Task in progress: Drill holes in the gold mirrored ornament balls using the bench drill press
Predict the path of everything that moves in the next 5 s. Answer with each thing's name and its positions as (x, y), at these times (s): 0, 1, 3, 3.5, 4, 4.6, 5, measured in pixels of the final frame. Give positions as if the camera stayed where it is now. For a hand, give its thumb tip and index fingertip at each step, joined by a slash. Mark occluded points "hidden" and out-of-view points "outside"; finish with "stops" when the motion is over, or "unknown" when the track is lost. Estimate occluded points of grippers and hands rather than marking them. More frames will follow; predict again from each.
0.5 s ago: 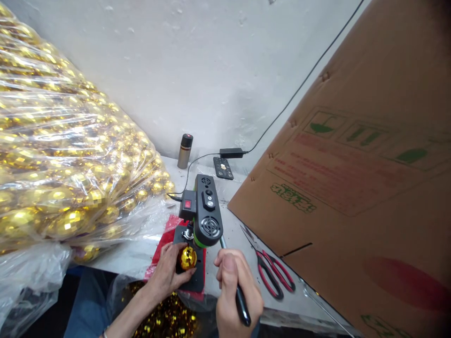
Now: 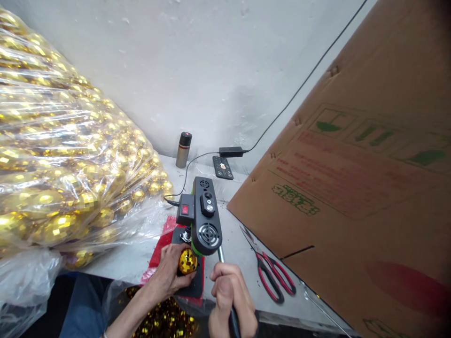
gold mirrored ornament ball: hidden hidden hidden hidden (158, 238) (182, 258) (187, 261)
drill press lever with black grip: (228, 297) (224, 293) hidden hidden (226, 286) (228, 294) (227, 296)
left hand: (188, 272)/(189, 252) (189, 273)/(190, 252) (158, 204)/(165, 195) (169, 204)/(169, 197) (161, 236)/(159, 229) (185, 265)/(181, 247) (192, 269)/(190, 251)
right hand: (224, 277)/(208, 297) (222, 286)/(205, 298) unknown

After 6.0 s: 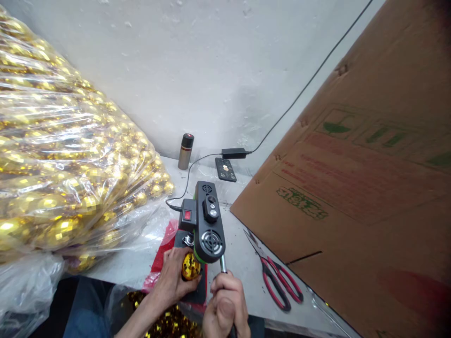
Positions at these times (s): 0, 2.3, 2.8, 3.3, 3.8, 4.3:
gold mirrored ornament ball: (191, 267) (187, 291) hidden hidden hidden hidden
gold mirrored ornament ball: hidden hidden hidden (152, 228) (174, 250) (182, 259)
drill press lever with black grip: (228, 300) hidden hidden (230, 297) (244, 302) (240, 309)
left hand: (195, 275)/(192, 258) (157, 245)/(161, 233) (138, 211)/(143, 208) (160, 229)/(154, 215) (178, 245)/(174, 236) (183, 266)/(177, 248)

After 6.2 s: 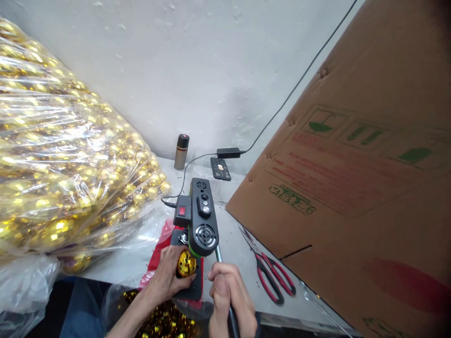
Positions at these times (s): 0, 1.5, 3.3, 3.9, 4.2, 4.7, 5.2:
gold mirrored ornament ball: hidden hidden (136, 208) (143, 214) (155, 246) (163, 253) (171, 257)
left hand: (187, 273)/(188, 254) (190, 274)/(190, 255) (130, 216)/(136, 203) (149, 217)/(144, 205) (156, 240)/(157, 239) (164, 249)/(166, 248) (173, 257)/(171, 245)
right hand: (219, 275)/(203, 292) (218, 285)/(205, 300) unknown

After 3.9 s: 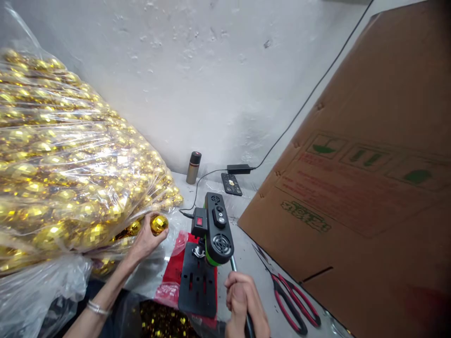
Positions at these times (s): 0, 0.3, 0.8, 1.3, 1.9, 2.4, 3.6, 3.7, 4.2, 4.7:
gold mirrored ornament ball: (159, 224) (170, 257) (177, 265) (185, 270) (195, 276) (195, 279) (199, 280) stops
drill press lever with black grip: hidden (247, 302) (248, 303) (249, 302) (251, 299) (249, 303) (239, 305) stops
left hand: (165, 228)/(160, 216) (172, 251)/(171, 251) (179, 260)/(180, 260) (187, 269)/(184, 259) (198, 288)/(196, 265) (199, 288)/(200, 274) (200, 291)/(201, 272) stops

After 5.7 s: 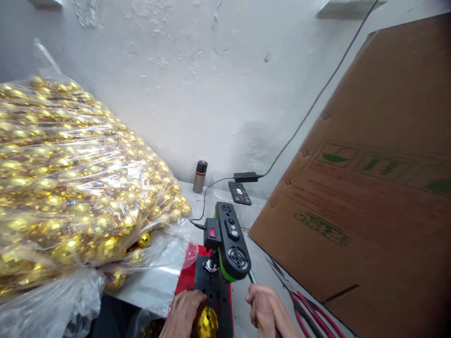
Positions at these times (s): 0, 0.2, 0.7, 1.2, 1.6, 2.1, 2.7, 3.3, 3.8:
gold mirrored ornament ball: (144, 239) (144, 239) (147, 238) (158, 244) (195, 273) (206, 289) (212, 293) stops
drill press lever with black grip: hidden hidden hidden (262, 319) (266, 326) (265, 327) (265, 329) (257, 330) (257, 331)
left hand: outside/(207, 299) (171, 257)/(171, 246) (145, 245)/(148, 237) (161, 241)/(153, 229) (193, 264)/(189, 260) (207, 299)/(200, 273) (219, 306)/(214, 284) stops

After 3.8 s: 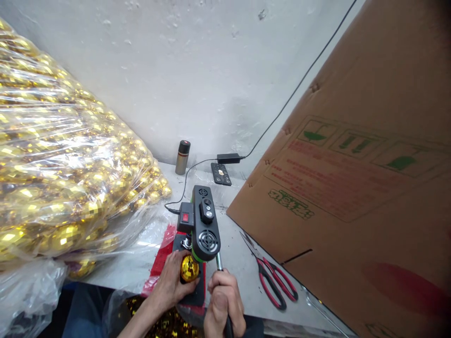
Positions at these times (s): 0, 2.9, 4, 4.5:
gold mirrored ornament ball: hidden (160, 238) (185, 266) (186, 269)
drill press lever with black grip: (224, 299) (228, 289) (232, 300) (233, 299)
left hand: (194, 277)/(191, 259) (157, 233)/(160, 227) (188, 277)/(189, 254) (186, 280)/(187, 255)
right hand: (222, 291)/(206, 300) (225, 279)/(210, 300) stops

